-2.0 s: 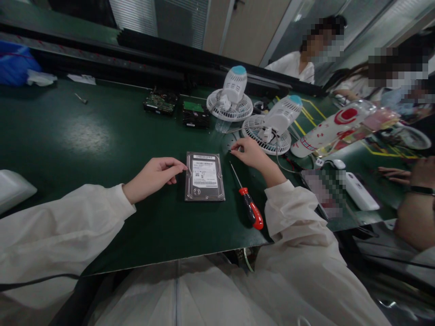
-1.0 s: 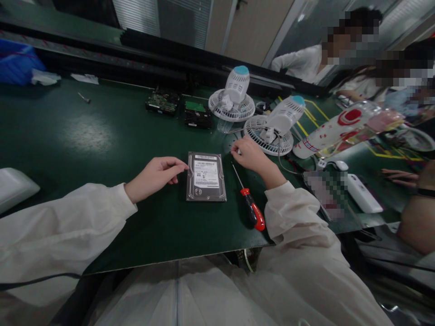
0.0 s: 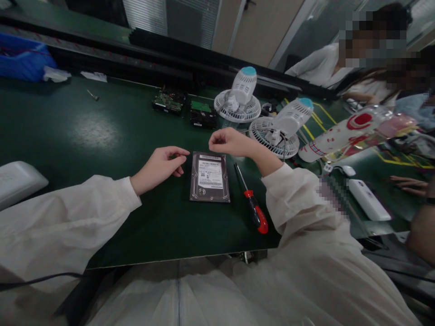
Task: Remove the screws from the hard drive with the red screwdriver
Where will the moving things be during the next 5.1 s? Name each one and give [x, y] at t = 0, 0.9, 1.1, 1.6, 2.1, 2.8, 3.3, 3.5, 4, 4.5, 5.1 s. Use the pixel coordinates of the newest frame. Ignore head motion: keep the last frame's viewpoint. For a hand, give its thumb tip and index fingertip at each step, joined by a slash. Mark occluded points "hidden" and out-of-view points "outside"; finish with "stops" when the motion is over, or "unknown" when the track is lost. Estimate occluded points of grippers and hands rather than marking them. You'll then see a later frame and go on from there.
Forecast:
red and black screwdriver: [252, 201] [252, 201] [252, 201] [252, 201] [252, 201] [253, 203] [286, 171] [280, 142] [225, 102] [216, 110] [215, 110]
left hand: [187, 159]/[191, 155] [193, 158]/[199, 155] [193, 159]/[200, 157] [194, 159]/[201, 158] [194, 160]/[200, 156] [192, 156]/[192, 147] [194, 159]/[193, 147] [195, 159]/[194, 147] [198, 160]/[196, 150] stops
right hand: [206, 150]/[206, 148] [191, 150]/[192, 149] [190, 148]/[192, 148] [188, 147]/[191, 145] [192, 148]/[196, 147] [250, 217]/[260, 209] [294, 172]/[301, 161] [293, 135]/[288, 119] [228, 94]/[232, 78] [217, 100]/[217, 88] [216, 100]/[217, 88]

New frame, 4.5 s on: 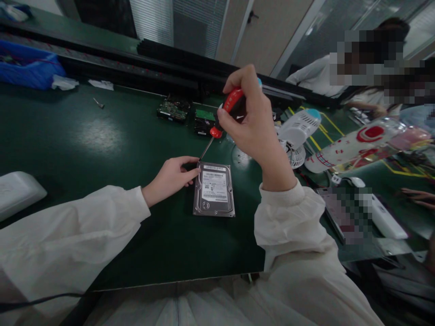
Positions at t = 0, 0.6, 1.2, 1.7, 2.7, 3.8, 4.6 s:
red and black screwdriver: [222, 121] [221, 122] [221, 121] [221, 120] [220, 121] [214, 117] [215, 115]
right hand: [224, 112]/[224, 101] [223, 112]/[224, 101] [229, 107]/[221, 92] [222, 105]/[219, 92] [217, 105]/[217, 83] [223, 95]/[209, 57] [227, 98]/[215, 57]

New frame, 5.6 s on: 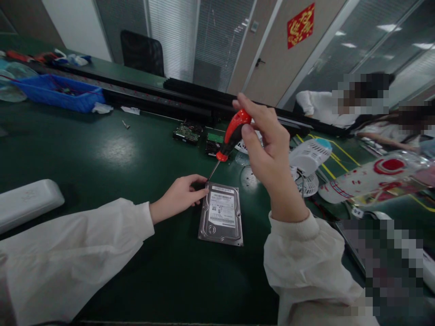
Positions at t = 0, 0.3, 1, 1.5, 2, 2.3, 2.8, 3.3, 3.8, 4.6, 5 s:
red and black screwdriver: [228, 144] [228, 143] [229, 145] [231, 148] [236, 148] [238, 150] [238, 149] [239, 151] stops
right hand: [240, 129]/[232, 99] [238, 128]/[231, 101] [237, 126]/[226, 102] [242, 123]/[228, 102] [247, 128]/[238, 111] [244, 129]/[248, 123] [243, 132]/[249, 130] [240, 135]/[249, 132] [242, 135]/[246, 133] [244, 134]/[247, 136] [246, 137]/[244, 134]

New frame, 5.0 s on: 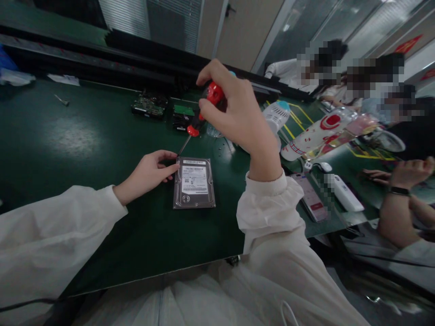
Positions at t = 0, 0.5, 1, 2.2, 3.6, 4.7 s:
right hand: [200, 98]/[198, 95] [201, 95]/[199, 95] [197, 92]/[203, 97] [205, 90]/[203, 96] [200, 90]/[200, 97] [204, 102]/[201, 100]

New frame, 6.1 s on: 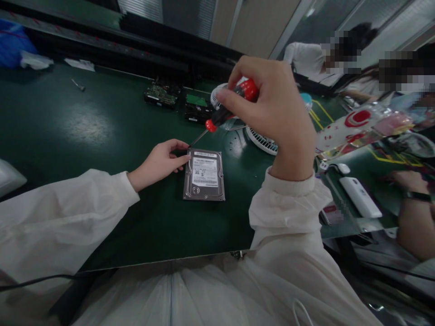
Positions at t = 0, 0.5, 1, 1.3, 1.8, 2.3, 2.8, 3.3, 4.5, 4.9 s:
right hand: [223, 93]/[225, 96] [230, 84]/[225, 89] [228, 78]/[220, 72] [229, 85]/[222, 82] [226, 77]/[227, 85] [227, 80]/[227, 84] [224, 84]/[218, 76] [224, 81]/[222, 90] [225, 93]/[232, 86] [225, 87]/[231, 88]

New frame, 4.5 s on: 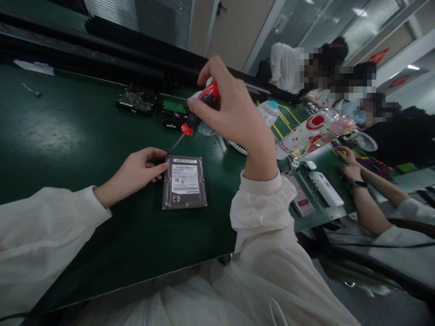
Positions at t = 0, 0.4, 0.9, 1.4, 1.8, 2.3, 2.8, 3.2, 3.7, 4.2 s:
right hand: [194, 100]/[201, 93] [192, 94]/[200, 95] [199, 105]/[199, 101] [191, 97]/[201, 97] [190, 100]/[199, 99] [194, 81]/[203, 93] [201, 93]/[202, 94] [195, 92]/[203, 102] [195, 102]/[199, 93] [195, 100]/[201, 99]

